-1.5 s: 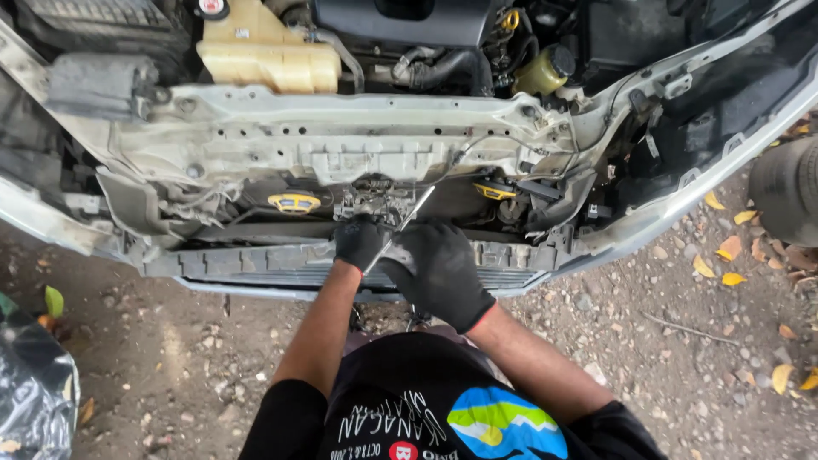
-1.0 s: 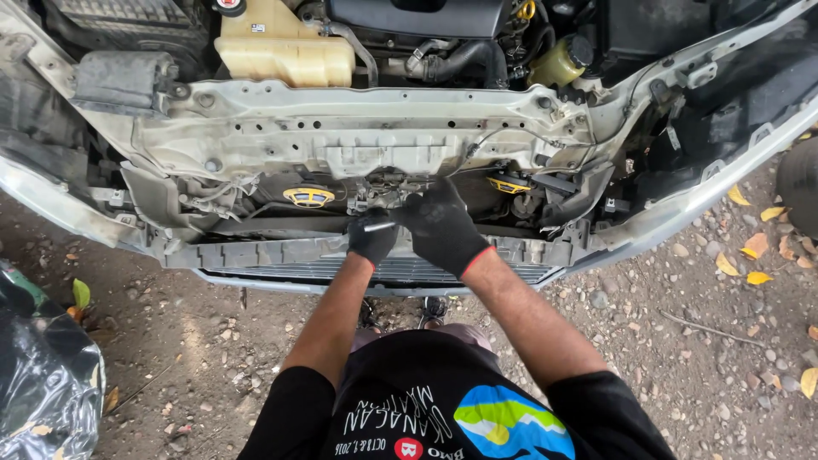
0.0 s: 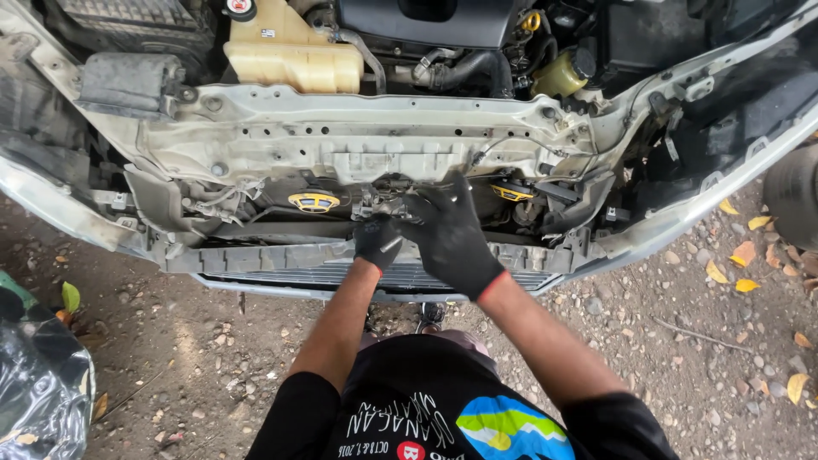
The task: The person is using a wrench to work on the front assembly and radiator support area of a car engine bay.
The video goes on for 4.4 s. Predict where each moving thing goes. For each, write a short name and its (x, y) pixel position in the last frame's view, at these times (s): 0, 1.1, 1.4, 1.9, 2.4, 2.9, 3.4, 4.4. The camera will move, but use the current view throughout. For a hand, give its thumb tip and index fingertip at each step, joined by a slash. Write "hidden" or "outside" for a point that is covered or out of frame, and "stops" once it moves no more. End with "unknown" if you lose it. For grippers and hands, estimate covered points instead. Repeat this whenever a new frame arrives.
metal T-handle socket wrench: (403, 230) (409, 234) (413, 220) (417, 225) (424, 225) (415, 220) (411, 197) (407, 225)
left hand: (401, 225)/(394, 226) (412, 225)/(405, 201) (402, 220)/(394, 228) (410, 227)/(400, 227) (403, 224)/(393, 227) (406, 226)/(399, 227) (397, 215)/(394, 223) (403, 219)/(396, 202)
right hand: (416, 233)/(398, 223) (412, 243)/(400, 244) (412, 231)/(421, 232) (411, 229)/(404, 236) (419, 222)/(413, 215) (401, 250)/(385, 242) (396, 212)/(410, 214) (418, 238)/(406, 215)

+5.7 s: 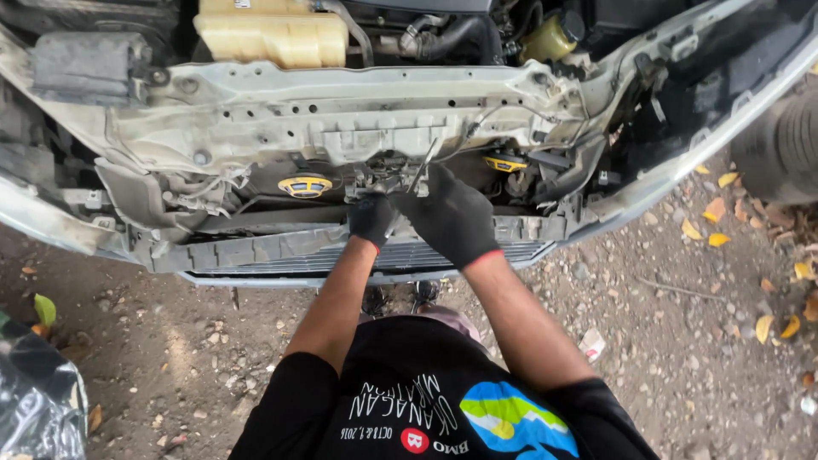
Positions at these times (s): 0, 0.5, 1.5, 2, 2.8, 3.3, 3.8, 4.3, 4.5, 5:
metal T-handle socket wrench: (414, 184) (395, 215) (392, 204) (405, 184) (408, 200) (424, 177) (396, 192) (415, 190) (426, 181) (393, 169)
left hand: (392, 204)/(383, 207) (400, 201)/(389, 205) (399, 207)/(391, 205) (403, 206)/(390, 213) (401, 208)/(396, 206) (401, 198)/(395, 193) (395, 218)/(386, 192) (398, 195)/(394, 193) (398, 198)/(394, 194) (414, 200)/(413, 194)
right hand: (399, 196)/(428, 168) (412, 202)/(402, 203) (407, 213)/(396, 187) (415, 188)/(415, 172) (416, 209)/(391, 206) (414, 170)/(440, 167) (421, 192)/(403, 183) (429, 188)/(432, 143) (416, 177)/(440, 158) (410, 192)/(395, 146)

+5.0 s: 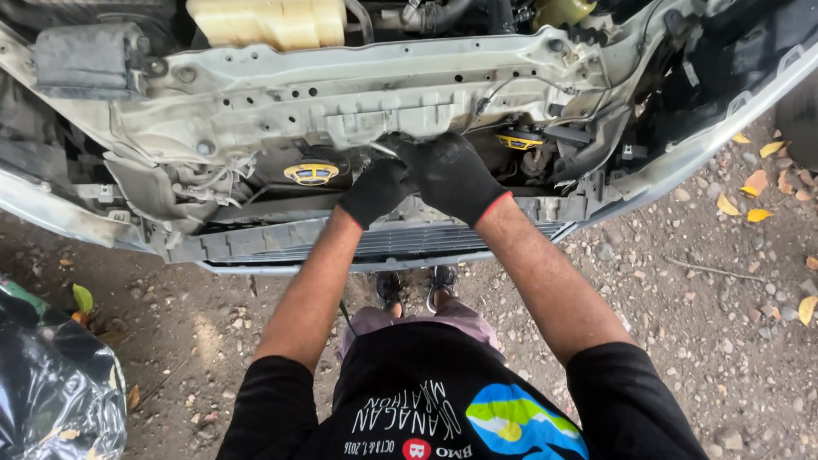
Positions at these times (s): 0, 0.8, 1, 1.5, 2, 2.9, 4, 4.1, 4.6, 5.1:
metal T-handle socket wrench: (391, 153) (404, 150) (406, 141) (404, 172) (408, 147) (421, 160) (446, 183) (445, 187) (416, 201) (426, 192)
left hand: (417, 185)/(416, 178) (417, 179)/(414, 170) (414, 176)/(416, 156) (413, 176)/(411, 168) (412, 168)/(414, 165) (421, 189)/(423, 181) (431, 196)/(432, 188) (429, 201)/(430, 191) (401, 208)/(380, 187) (372, 198)/(365, 191)
right hand: (405, 177)/(388, 129) (391, 154)/(408, 146) (390, 202)/(404, 187) (405, 157)/(428, 138) (404, 148)/(411, 101) (415, 191)/(433, 149) (436, 189)/(443, 197) (437, 196)/(443, 196) (430, 187)/(408, 186) (456, 186)/(445, 180)

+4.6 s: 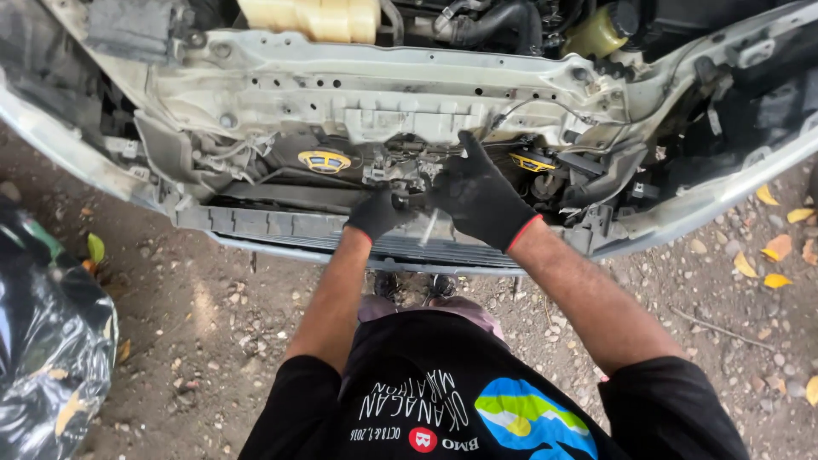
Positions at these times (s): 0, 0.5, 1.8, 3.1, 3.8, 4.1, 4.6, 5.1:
metal T-handle socket wrench: (432, 211) (442, 202) (499, 230) (559, 240) (632, 236) (639, 231) (637, 222) (618, 184)
left hand: (416, 217)/(400, 194) (390, 204)/(385, 197) (400, 197)/(401, 196) outside (478, 215)/(473, 194) (561, 215)/(565, 196) (571, 201)/(572, 201) (590, 206)/(593, 198)
right hand: (446, 198)/(426, 194) (472, 201)/(462, 194) (517, 242)/(505, 236) (601, 266)/(579, 263) (646, 245)/(637, 248) (653, 239)/(647, 249) (677, 238)/(670, 234) (653, 200)/(662, 188)

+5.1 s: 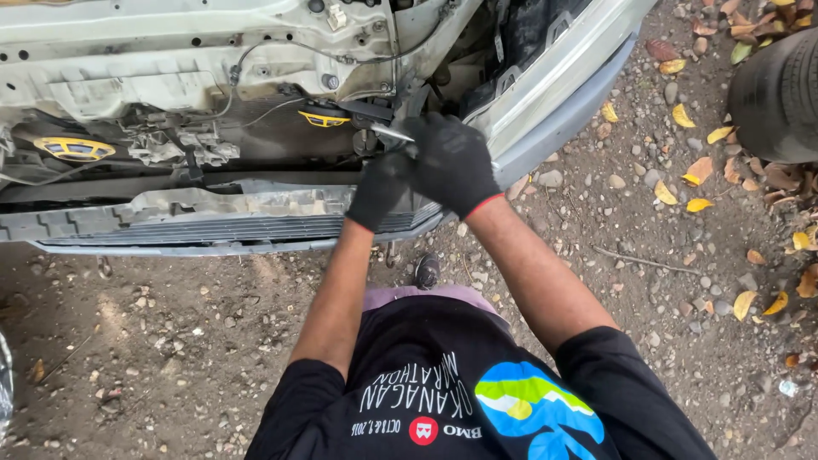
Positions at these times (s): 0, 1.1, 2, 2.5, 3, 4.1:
metal T-handle socket wrench: (403, 138) (408, 155) (397, 128) (403, 131) (409, 136) (418, 136)
left hand: (409, 167)/(414, 158) (397, 157)/(409, 135) (406, 160)/(409, 145) (410, 150)/(405, 145) (420, 154)/(420, 134) (410, 143)/(414, 127)
right hand: (396, 151)/(413, 135) (377, 187)/(396, 127) (403, 189)/(406, 175) (444, 173)/(427, 148) (384, 135)/(373, 120) (374, 179)/(395, 168)

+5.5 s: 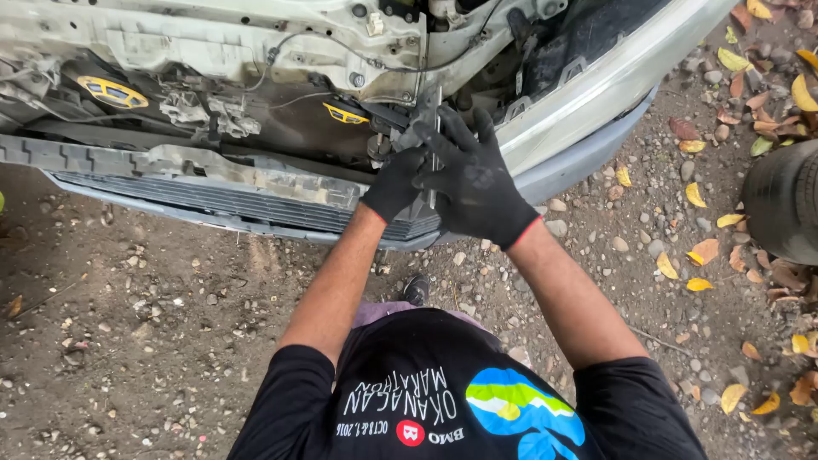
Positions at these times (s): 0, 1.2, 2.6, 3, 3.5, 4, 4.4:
metal T-handle socket wrench: (433, 151) (440, 135) (423, 140) (420, 165) (438, 136) (427, 144) (440, 155)
left hand: (431, 168)/(440, 156) (404, 141)/(422, 141) (427, 163)/(428, 156) (430, 169)/(430, 165) (426, 168)/(431, 151) (434, 168)/(439, 150) (437, 165)/(440, 161)
right hand: (434, 192)/(421, 179) (374, 171)/(368, 115) (449, 172)/(438, 169) (416, 156)/(445, 108) (375, 230)/(390, 200) (385, 164)/(407, 151) (430, 119)/(457, 134)

